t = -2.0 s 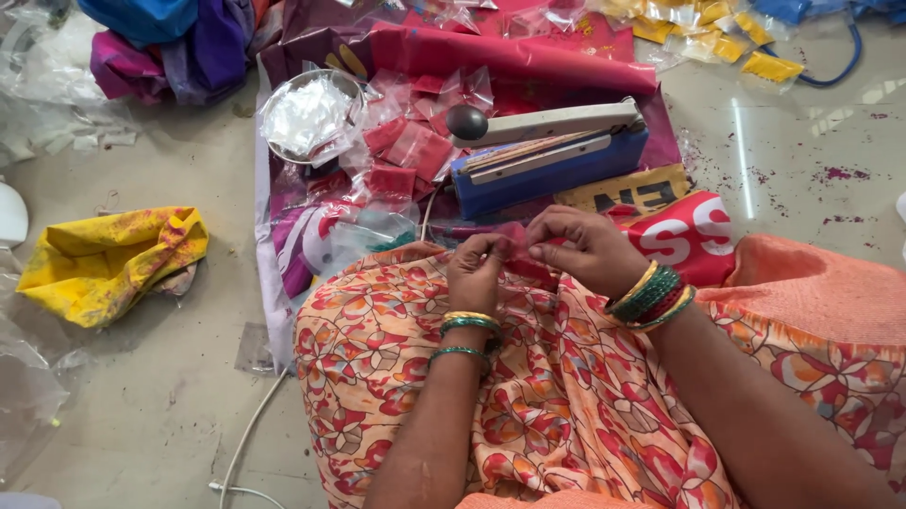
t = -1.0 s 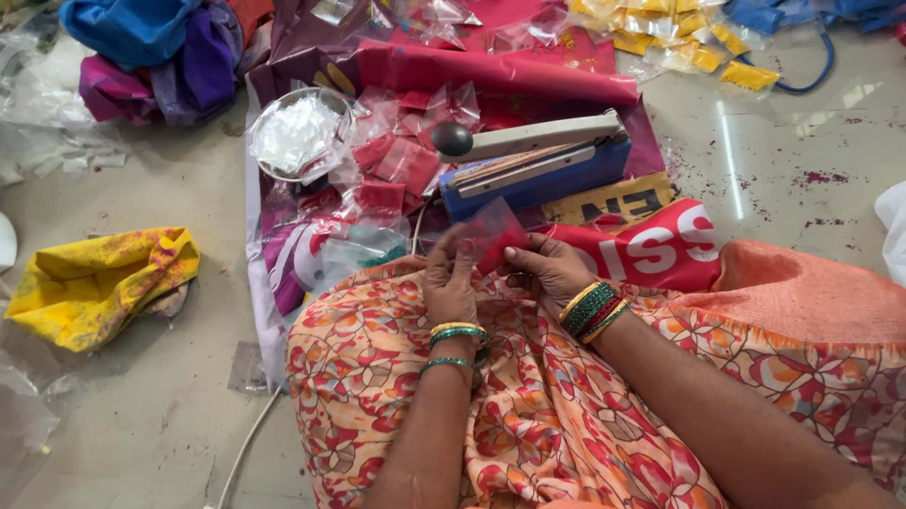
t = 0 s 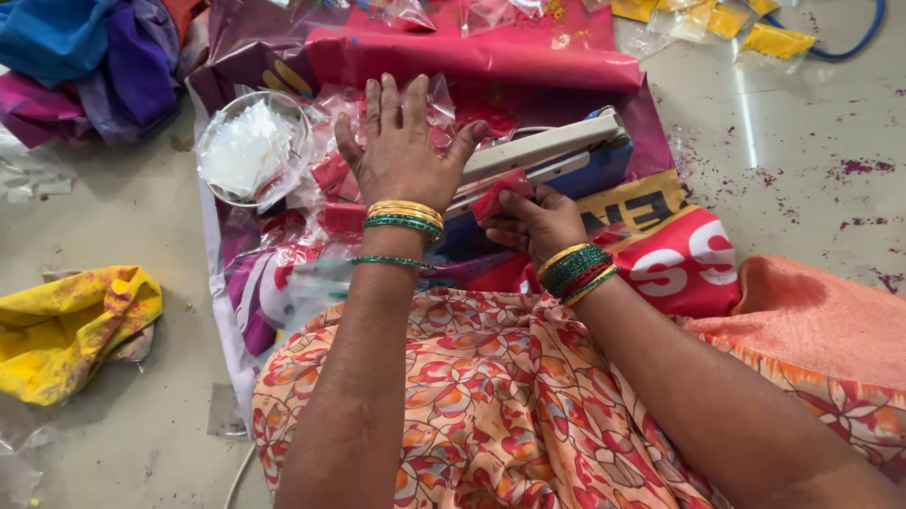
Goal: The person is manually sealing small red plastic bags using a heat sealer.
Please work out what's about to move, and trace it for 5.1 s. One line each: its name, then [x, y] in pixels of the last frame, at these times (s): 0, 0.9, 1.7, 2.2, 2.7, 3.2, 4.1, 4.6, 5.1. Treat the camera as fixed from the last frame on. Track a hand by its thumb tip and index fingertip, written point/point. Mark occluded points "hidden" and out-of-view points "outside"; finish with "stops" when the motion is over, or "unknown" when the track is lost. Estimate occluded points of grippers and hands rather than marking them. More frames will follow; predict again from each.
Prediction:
blue heat sealer with grey lever: [532, 167] [536, 164] [552, 157] [541, 161] [520, 175] stops
small clear bag of red powder: [500, 194] [506, 185] [517, 188] [517, 188] [510, 199] [486, 218] [503, 306] [492, 286] [487, 281]
left hand: [480, 127]/[417, 76] [462, 129]/[411, 98] [475, 133]/[427, 96] [486, 127]/[413, 61] [480, 306]/[486, 297] [459, 296]/[463, 291] [485, 306]/[482, 304] [496, 312]/[489, 295] [491, 305]/[487, 291]
right hand: [508, 190]/[504, 191] [518, 171]/[512, 172] [585, 160]/[523, 181] [564, 166]/[517, 189] [533, 189]/[516, 193] [514, 212]/[504, 210] [522, 302]/[520, 296] [515, 313]/[511, 297] [512, 305]/[509, 291]

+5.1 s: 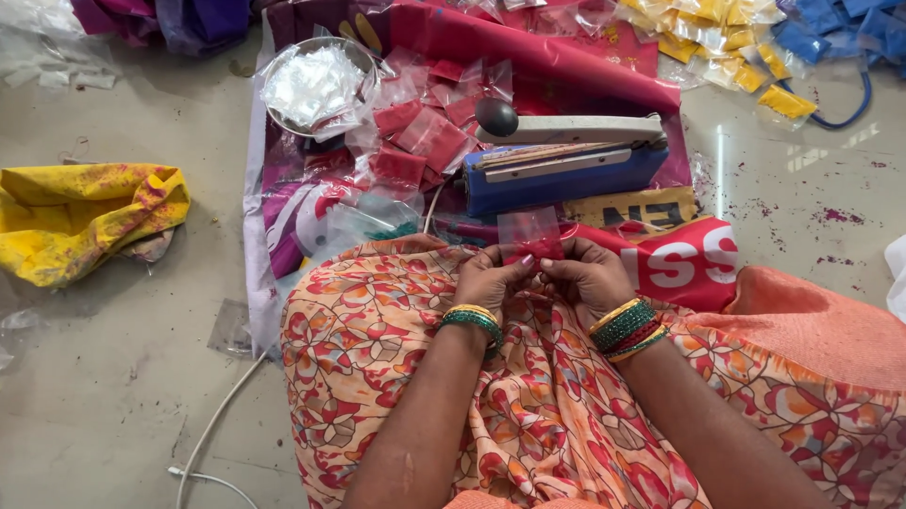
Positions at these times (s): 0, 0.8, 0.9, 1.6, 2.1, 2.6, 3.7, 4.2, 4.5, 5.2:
small clear bag of red powder: [531, 238] [539, 237] [535, 238] [544, 248] [547, 261] [544, 260] [545, 253] [526, 225] [536, 216] [559, 171]
left hand: [531, 258]/[527, 248] [534, 259]/[529, 246] [531, 255]/[524, 248] [526, 245]/[528, 241] [535, 255]/[540, 252] [534, 254]/[534, 251] [523, 244]/[525, 243] [501, 230]/[500, 232] [505, 205]/[479, 186] [567, 81]/[521, 40]
right hand: [551, 261]/[550, 249] [573, 235]/[565, 237] [565, 240]/[562, 241] [564, 241]/[566, 234] [559, 254]/[563, 253] [562, 251]/[563, 249] [574, 231]/[573, 226] [547, 249]/[540, 238] [551, 232]/[546, 227] [565, 178]/[561, 176]

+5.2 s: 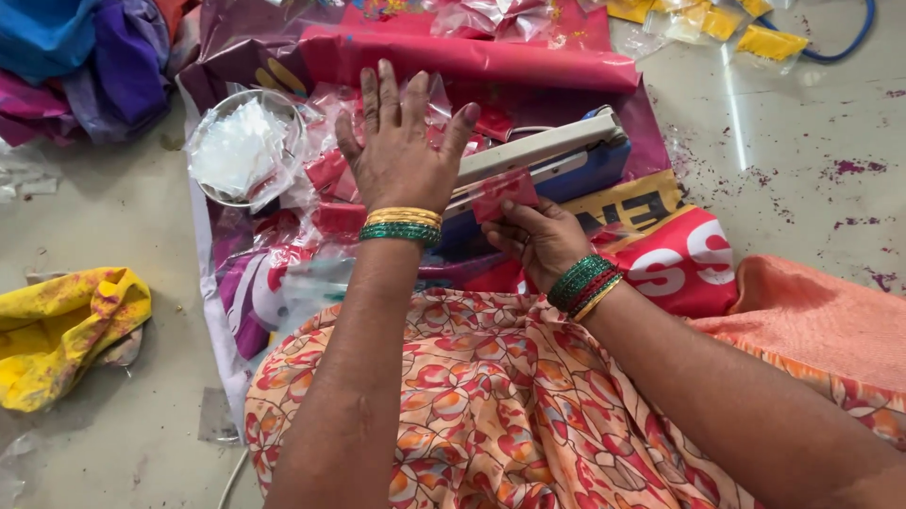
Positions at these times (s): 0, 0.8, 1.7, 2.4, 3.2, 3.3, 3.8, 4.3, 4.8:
small clear bag of red powder: [503, 195] [511, 192] [515, 187] [514, 193] [459, 280] [463, 287] [476, 297] [464, 283] [470, 280]
left hand: [474, 111]/[416, 67] [464, 123]/[408, 83] [466, 128]/[409, 90] [362, 176]/[304, 134] [452, 295]/[453, 282] [453, 297]/[453, 291] [466, 304]/[464, 301] [474, 308]/[466, 292] [473, 298]/[473, 293]
right hand: [509, 204]/[507, 199] [516, 193]/[515, 191] [584, 162]/[529, 192] [536, 186]/[537, 201] [490, 295]/[485, 286] [490, 311]/[484, 295] [503, 289]/[502, 281] [493, 301]/[492, 292] [494, 298]/[495, 289]

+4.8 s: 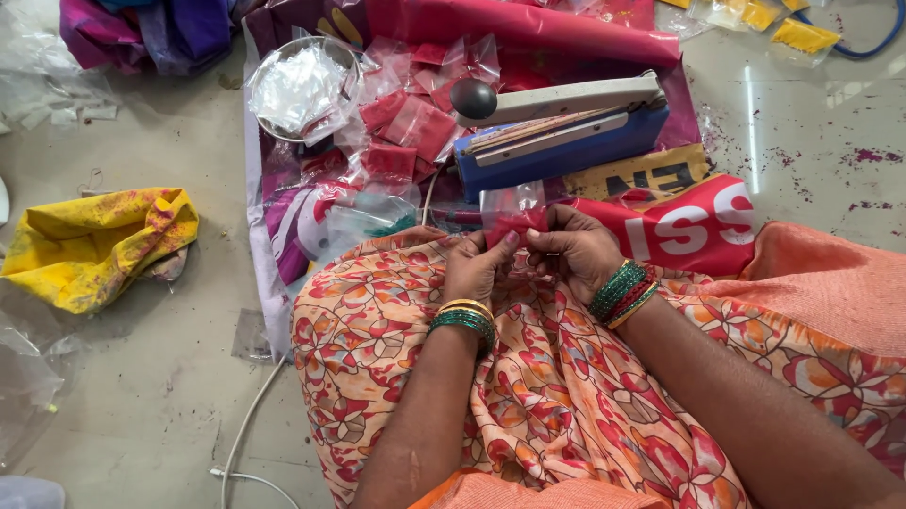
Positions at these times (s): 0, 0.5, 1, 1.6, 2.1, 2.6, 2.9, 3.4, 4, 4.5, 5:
small clear bag of red powder: [514, 215] [510, 217] [514, 219] [519, 227] [516, 223] [490, 233] [489, 220] [509, 216] [506, 211] [508, 212] [505, 240]
left hand: [513, 235]/[512, 233] [507, 226]/[508, 218] [520, 245]/[506, 225] [515, 232]/[517, 223] [508, 232]/[508, 223] [482, 234]/[482, 233] [479, 227]/[479, 221] [500, 228]/[499, 221] [497, 226]/[495, 218] [497, 229]/[494, 220] [492, 216]/[488, 212]
right hand: [534, 233]/[535, 226] [530, 229]/[522, 219] [530, 234]/[536, 218] [540, 216]/[535, 217] [537, 222]/[533, 218] [545, 222]/[534, 237] [531, 228]/[527, 219] [538, 212]/[539, 208] [531, 223]/[532, 210] [532, 227]/[535, 212] [522, 242]/[517, 236]

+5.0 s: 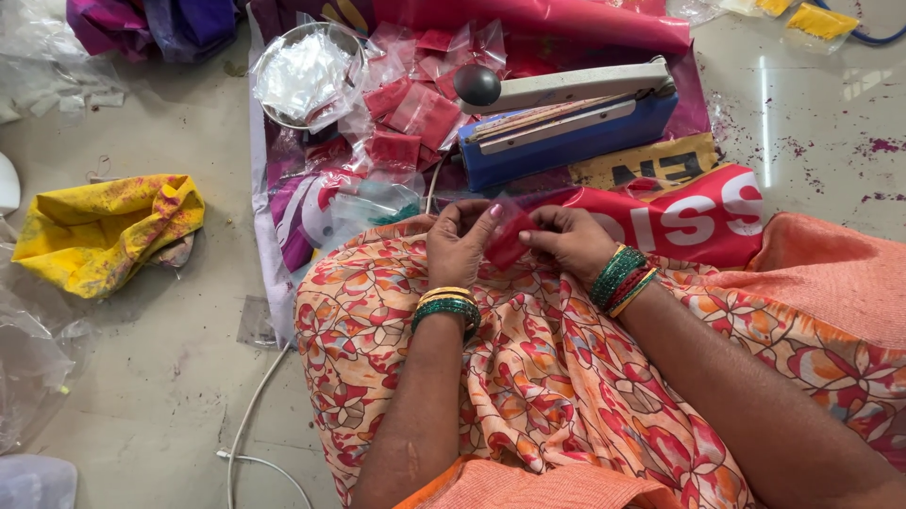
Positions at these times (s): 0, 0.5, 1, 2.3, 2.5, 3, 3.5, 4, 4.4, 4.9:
small clear bag of red powder: [507, 233] [507, 243] [507, 244] [412, 209] [395, 132] hidden hidden hidden hidden hidden
small clear bag of red powder: hidden hidden hidden hidden hidden hidden [549, 256] [549, 263] [551, 253] [532, 228]
left hand: [494, 208]/[490, 205] [500, 223]/[500, 221] [495, 214]/[490, 216] [403, 194]/[406, 206] [405, 133]/[389, 131] [551, 271]/[548, 253] [559, 262]/[557, 240] [549, 258]/[553, 244] [547, 253]/[553, 243] [512, 224]/[531, 223]
right hand: [524, 236]/[519, 229] [518, 238]/[519, 235] [521, 237]/[522, 235] [618, 188]/[632, 176] [645, 200]/[669, 173] [668, 173]/[664, 167] [568, 233]/[572, 228] [560, 242]/[558, 219] [568, 215]/[569, 214] [574, 188]/[560, 185]

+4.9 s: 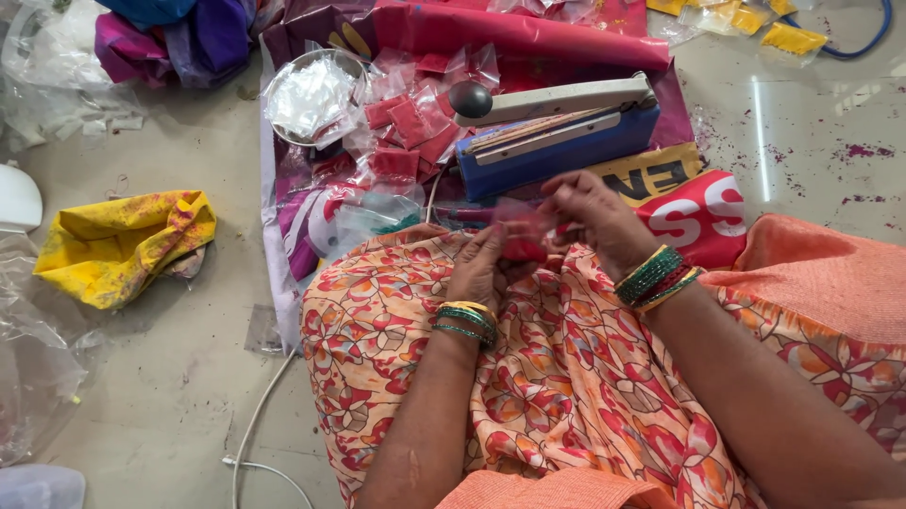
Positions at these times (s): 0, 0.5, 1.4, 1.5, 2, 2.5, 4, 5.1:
blue heat sealer with grey lever: [556, 133] [556, 133] [556, 133] [556, 133] [556, 133] [569, 121] [577, 109] [575, 124]
small clear bag of red powder: [521, 230] [515, 223] [518, 227] [520, 225] [532, 193] [539, 160] [559, 130] [558, 138]
left hand: [502, 228]/[520, 227] [495, 224]/[509, 218] [496, 229]/[497, 224] [493, 226]/[495, 223] [473, 173]/[439, 156] [543, 43]/[487, 19] [515, 69]/[472, 52] [493, 200]/[457, 175]
right hand: [559, 191]/[547, 189] [536, 226]/[536, 220] [536, 224]/[534, 214] [531, 239]/[525, 228] [545, 208]/[540, 205] [543, 162]/[538, 164] [638, 113]/[579, 140] [572, 130]/[569, 138]

